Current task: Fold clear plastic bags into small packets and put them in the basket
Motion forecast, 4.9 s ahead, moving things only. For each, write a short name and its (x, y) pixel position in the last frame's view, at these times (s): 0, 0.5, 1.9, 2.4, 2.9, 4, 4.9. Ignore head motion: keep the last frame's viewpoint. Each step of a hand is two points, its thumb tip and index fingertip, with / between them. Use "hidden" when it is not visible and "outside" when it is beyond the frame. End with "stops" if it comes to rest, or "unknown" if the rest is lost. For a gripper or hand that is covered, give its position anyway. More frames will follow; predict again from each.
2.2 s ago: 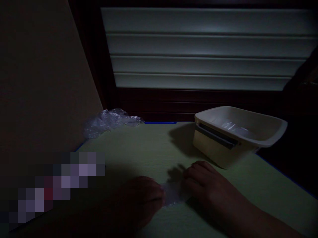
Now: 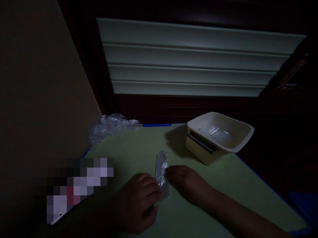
clear plastic bag: (161, 173) (161, 172) (158, 170) (158, 170) (157, 168) (159, 171) (159, 179)
left hand: (157, 206)/(166, 196) (153, 193)/(165, 187) (157, 178)/(153, 184) (155, 180)/(159, 179) (153, 180)/(159, 177) (150, 185)/(162, 177) (151, 176)/(156, 172)
right hand: (171, 181)/(163, 178) (169, 188)/(167, 188) (165, 180)/(166, 176) (165, 180)/(162, 182) (167, 182)/(157, 177) (166, 182)/(161, 182) (167, 180)/(163, 176)

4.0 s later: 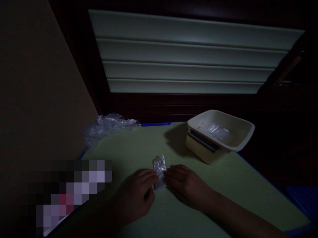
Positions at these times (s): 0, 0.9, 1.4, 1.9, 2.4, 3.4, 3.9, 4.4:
clear plastic bag: (160, 173) (160, 182) (157, 183) (160, 187) (163, 181) (230, 120) (216, 128) hidden
left hand: (151, 188)/(163, 179) (151, 179)/(157, 174) (152, 179)/(150, 178) (154, 181)/(153, 183) (158, 183)/(157, 184) (150, 178)/(153, 171) unknown
right hand: (168, 184)/(163, 185) (168, 182)/(164, 178) (164, 191)/(161, 189) (166, 188)/(161, 169) (166, 181)/(167, 179) (234, 119)/(229, 119) (218, 128)/(215, 126) (211, 118)/(208, 115)

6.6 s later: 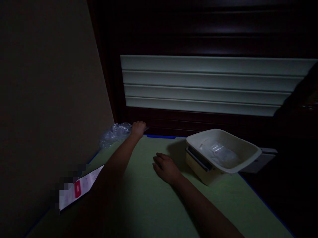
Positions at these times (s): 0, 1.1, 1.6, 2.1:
clear plastic bag: hidden (149, 189) (151, 191) (157, 191)
right hand: (154, 164)/(153, 159) (161, 157)/(157, 160) (154, 176)/(156, 176) (159, 168)/(164, 171)

